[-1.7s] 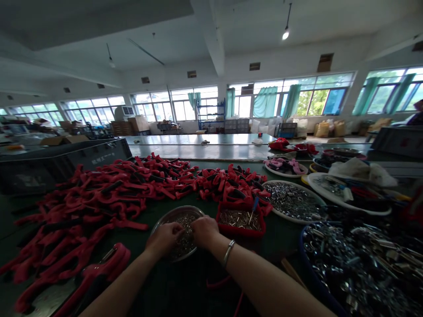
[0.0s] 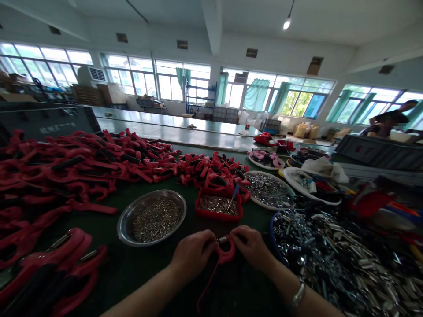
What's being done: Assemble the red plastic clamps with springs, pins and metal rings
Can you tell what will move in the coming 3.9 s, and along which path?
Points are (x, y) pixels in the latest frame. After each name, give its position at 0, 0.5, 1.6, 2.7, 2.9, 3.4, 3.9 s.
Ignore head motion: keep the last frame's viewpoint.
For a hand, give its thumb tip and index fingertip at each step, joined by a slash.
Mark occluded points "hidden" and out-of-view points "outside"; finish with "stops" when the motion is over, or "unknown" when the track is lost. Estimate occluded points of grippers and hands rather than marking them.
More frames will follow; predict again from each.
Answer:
red plastic clamp: (223, 257) (224, 258) (224, 258) (216, 252) stops
left hand: (215, 243)/(215, 246) (216, 243)/(216, 245) (224, 229)/(218, 244) (208, 247)/(209, 247) (204, 248)/(208, 247) (204, 248)/(207, 250) (205, 250)/(205, 250)
right hand: (233, 235)/(230, 240) (232, 233)/(230, 239) (222, 237)/(220, 238) (223, 247)/(218, 252) (222, 247)/(219, 251) (227, 252)/(218, 253) (228, 252)/(216, 247)

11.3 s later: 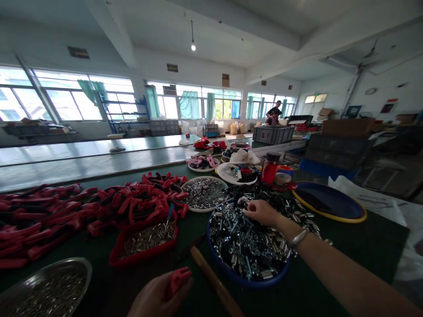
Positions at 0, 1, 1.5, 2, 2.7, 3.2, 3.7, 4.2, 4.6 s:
red plastic clamp: hidden (213, 220) (227, 209) (204, 241) (190, 270) (184, 272) (189, 293) (193, 298) (192, 311)
metal coil spring: (246, 205) (250, 205) (255, 222) (229, 234) (211, 261) (202, 269) (210, 261) (188, 287) (185, 302)
right hand: (247, 212)/(251, 214) (250, 207)/(249, 206) (255, 223)/(253, 224) (231, 235)/(229, 232) (217, 262)/(216, 258) (209, 270)/(210, 264) (206, 266)/(203, 248) (193, 291)/(176, 286) (188, 288)/(184, 297)

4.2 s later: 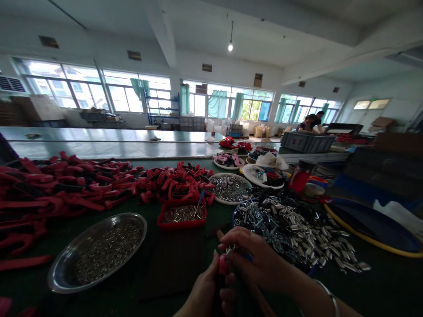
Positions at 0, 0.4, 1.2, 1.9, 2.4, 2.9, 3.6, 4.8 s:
red plastic clamp: (223, 267) (224, 274) (225, 279) (222, 260) (225, 250) (217, 253) (211, 253) (170, 254)
metal coil spring: (230, 250) (229, 258) (229, 255) (225, 246) (225, 241) (216, 240) (210, 238) (164, 241)
black knob with metal bolt: hidden hidden hidden hidden hidden (254, 234) (223, 243) hidden
left hand: (216, 251)/(228, 267) (223, 250)/(229, 276) (228, 255)/(230, 284) (222, 242)/(231, 259) (226, 243)/(235, 266) (222, 240)/(222, 246) (205, 238)/(216, 253) (178, 242)/(178, 248)
right hand: (233, 254)/(222, 246) (231, 250)/(227, 255) (228, 256)/(226, 253) (266, 232)/(265, 233) (235, 249)/(230, 251) (258, 234)/(253, 228) (226, 245)/(223, 239) (219, 293)/(214, 293)

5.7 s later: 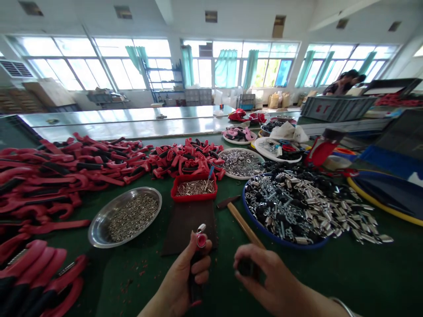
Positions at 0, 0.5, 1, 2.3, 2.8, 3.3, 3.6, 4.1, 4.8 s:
red plastic clamp: (199, 249) (190, 250) (178, 252) (193, 219) (193, 220) (193, 221) (192, 221) (195, 225) (195, 216)
metal coil spring: (202, 228) (191, 227) (178, 226) (187, 203) (190, 207) (192, 208) (192, 210) (195, 208) (208, 216)
black knob with metal bolt: (245, 266) (203, 258) (188, 270) (206, 217) (205, 215) (205, 219) (203, 219) (205, 226) (195, 228)
right hand: (239, 278)/(232, 270) (198, 273)/(191, 255) (192, 279)/(194, 254) (203, 213)/(205, 229) (204, 210)/(208, 228) (204, 210)/(207, 225) (200, 218)/(206, 228) (207, 214)/(205, 243) (231, 213)/(229, 211)

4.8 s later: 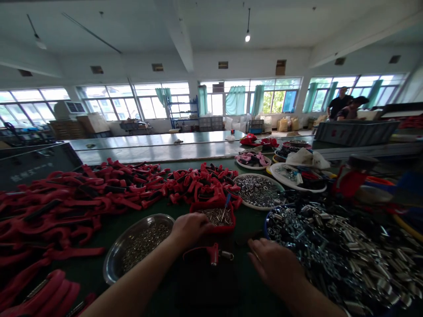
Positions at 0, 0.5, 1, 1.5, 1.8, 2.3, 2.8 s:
wooden-handled hammer: (251, 241) (264, 271) (262, 272) (263, 272) (263, 273) (263, 272) (249, 255)
small metal pin: hidden hidden (211, 212) (218, 237) (216, 245) hidden hidden
left hand: (213, 227)/(208, 225) (211, 215)/(210, 210) (209, 210)/(204, 211) (220, 235)/(217, 240) (218, 245)/(215, 245) (220, 245)/(218, 244) (216, 283)/(211, 246)
right hand: (255, 254)/(251, 252) (282, 306)/(269, 280) (278, 305)/(267, 279) (277, 304)/(269, 280) (278, 305)/(269, 281) (277, 304)/(269, 279) (273, 301)/(254, 269)

